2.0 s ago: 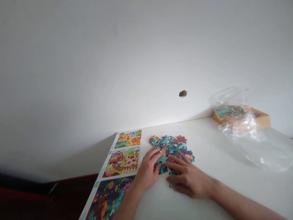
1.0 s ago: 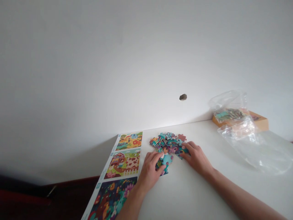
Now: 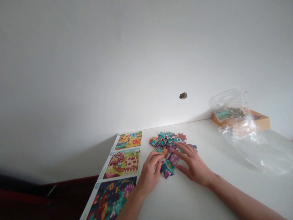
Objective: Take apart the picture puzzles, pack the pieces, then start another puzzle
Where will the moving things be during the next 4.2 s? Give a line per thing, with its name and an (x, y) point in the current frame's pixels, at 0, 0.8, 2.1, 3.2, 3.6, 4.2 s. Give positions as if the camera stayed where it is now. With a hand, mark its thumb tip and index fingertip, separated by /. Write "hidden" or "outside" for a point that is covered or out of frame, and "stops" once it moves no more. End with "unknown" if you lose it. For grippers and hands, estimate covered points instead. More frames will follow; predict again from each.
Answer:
pile of colorful puzzle pieces: (168, 150) (168, 149) (169, 149) (167, 146) (165, 145) (165, 142)
reddish-brown puzzle piece: (181, 137) (181, 137) (181, 137) (183, 145) hidden hidden
left hand: (159, 162)/(165, 157) (161, 165)/(163, 155) (167, 175)/(167, 158) (163, 165)/(167, 157) (152, 160)/(159, 153) (160, 161)/(161, 152)
right hand: (178, 165)/(172, 152) (181, 161)/(174, 153) (180, 162)/(173, 152) (181, 152)/(180, 142) (180, 156)/(177, 148) (179, 153)/(174, 147)

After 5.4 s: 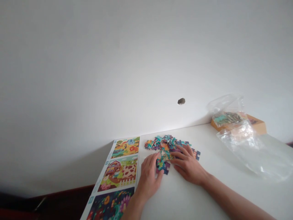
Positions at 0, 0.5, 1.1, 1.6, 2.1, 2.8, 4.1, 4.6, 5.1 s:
left hand: (159, 171)/(160, 155) (159, 171)/(162, 157) (160, 170)/(162, 161) (153, 165)/(159, 159) (152, 166)/(157, 159) (153, 166)/(155, 157) (163, 173)/(163, 160) (156, 169)/(160, 158) (159, 169)/(161, 158)
right hand: (177, 167)/(170, 164) (180, 163)/(173, 154) (180, 158)/(176, 151) (177, 167)/(172, 160) (175, 176)/(167, 162) (171, 160)/(167, 159) (173, 176)/(166, 164) (172, 171)/(167, 159) (170, 168)/(169, 168)

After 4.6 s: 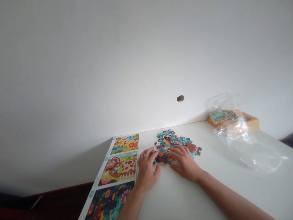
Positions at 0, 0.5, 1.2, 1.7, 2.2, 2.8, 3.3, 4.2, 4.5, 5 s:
reddish-brown puzzle piece: (190, 147) (190, 147) (186, 146) (169, 176) (163, 189) (168, 180) (164, 172) hidden hidden hidden
left hand: (156, 163)/(159, 153) (158, 163)/(160, 153) (157, 161)/(160, 155) (157, 162)/(160, 154) (156, 164)/(163, 158) (161, 166)/(166, 156) (159, 164)/(162, 155) (155, 162)/(161, 155) (149, 162)/(158, 154) (159, 163)/(160, 160)
right hand: (171, 165)/(166, 154) (169, 162)/(168, 162) (186, 149)/(186, 141) (175, 177)/(166, 185) (169, 200)/(165, 186) (181, 150)/(178, 142) (186, 145)/(182, 141) (175, 154)/(171, 146) (182, 149)/(176, 149) (175, 160)/(170, 153)

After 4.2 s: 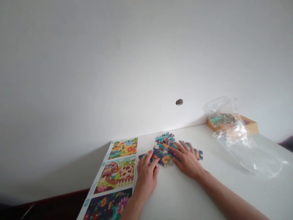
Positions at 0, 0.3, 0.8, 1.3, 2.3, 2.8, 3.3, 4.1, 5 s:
navy, green and maroon puzzle piece: hidden hidden hidden hidden hidden (176, 151) (174, 153) (167, 183) (167, 183)
left hand: (154, 167)/(160, 159) (148, 167)/(157, 158) (158, 168)/(159, 165) (158, 173)/(164, 161) (162, 179)/(167, 164) (155, 165)/(157, 164) (156, 167)/(158, 165) (152, 166)/(154, 167) (157, 169)/(159, 165)
right hand: (174, 158)/(170, 150) (182, 153)/(175, 153) (174, 165)/(169, 158) (177, 158)/(174, 146) (175, 157)/(176, 147) (175, 156)/(178, 148) (176, 155)/(176, 151) (173, 175)/(169, 167) (171, 170)/(165, 160)

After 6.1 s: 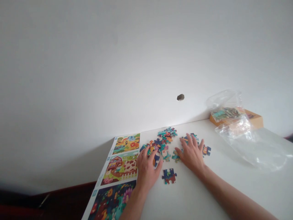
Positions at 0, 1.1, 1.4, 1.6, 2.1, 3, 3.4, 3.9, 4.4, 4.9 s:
purple flower puzzle piece: hidden (181, 150) (181, 146) (172, 153) (181, 151) hidden hidden (180, 149) (174, 150) (174, 150)
left hand: (159, 160)/(157, 151) (157, 162)/(162, 157) (156, 161)/(162, 156) (157, 162)/(162, 155) (160, 162)/(163, 154) (162, 160)/(162, 163) (154, 155)/(156, 160) (163, 164)/(162, 150) (167, 170)/(164, 153) (161, 165)/(166, 155)
right hand: (178, 148)/(180, 139) (177, 152)/(177, 143) (178, 148)/(179, 141) (173, 158)/(171, 146) (175, 150)/(174, 150) (174, 153)/(173, 153) (176, 151)/(174, 147) (180, 150)/(185, 141) (182, 153)/(174, 144) (187, 146)/(187, 141)

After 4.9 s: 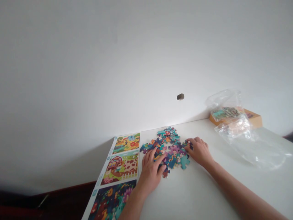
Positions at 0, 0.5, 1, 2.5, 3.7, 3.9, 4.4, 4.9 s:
pile of colorful puzzle pieces: (168, 147) (167, 147) (168, 146) (174, 141) stops
reddish-brown puzzle piece: hidden hidden hidden (155, 153) (160, 162) (160, 162) (160, 168) (163, 181)
navy, green and maroon puzzle piece: (165, 172) (168, 180) (168, 180) (168, 177) (170, 171) (172, 168) (172, 168) (174, 165)
purple flower puzzle piece: (174, 150) (176, 149) (178, 145) (184, 138) stops
left hand: (161, 165)/(166, 155) (168, 177)/(168, 163) (169, 176)/(175, 167) (153, 159)/(155, 155) (150, 165)/(159, 157) (146, 167)/(157, 157) (148, 168)/(160, 159) (153, 169)/(163, 164)
right hand: (187, 146)/(187, 141) (183, 151)/(178, 146) (182, 146)/(179, 142) (171, 171)/(162, 161) (173, 163)/(169, 156) (175, 159)/(171, 154) (176, 176)/(170, 164) (177, 172)/(172, 163)

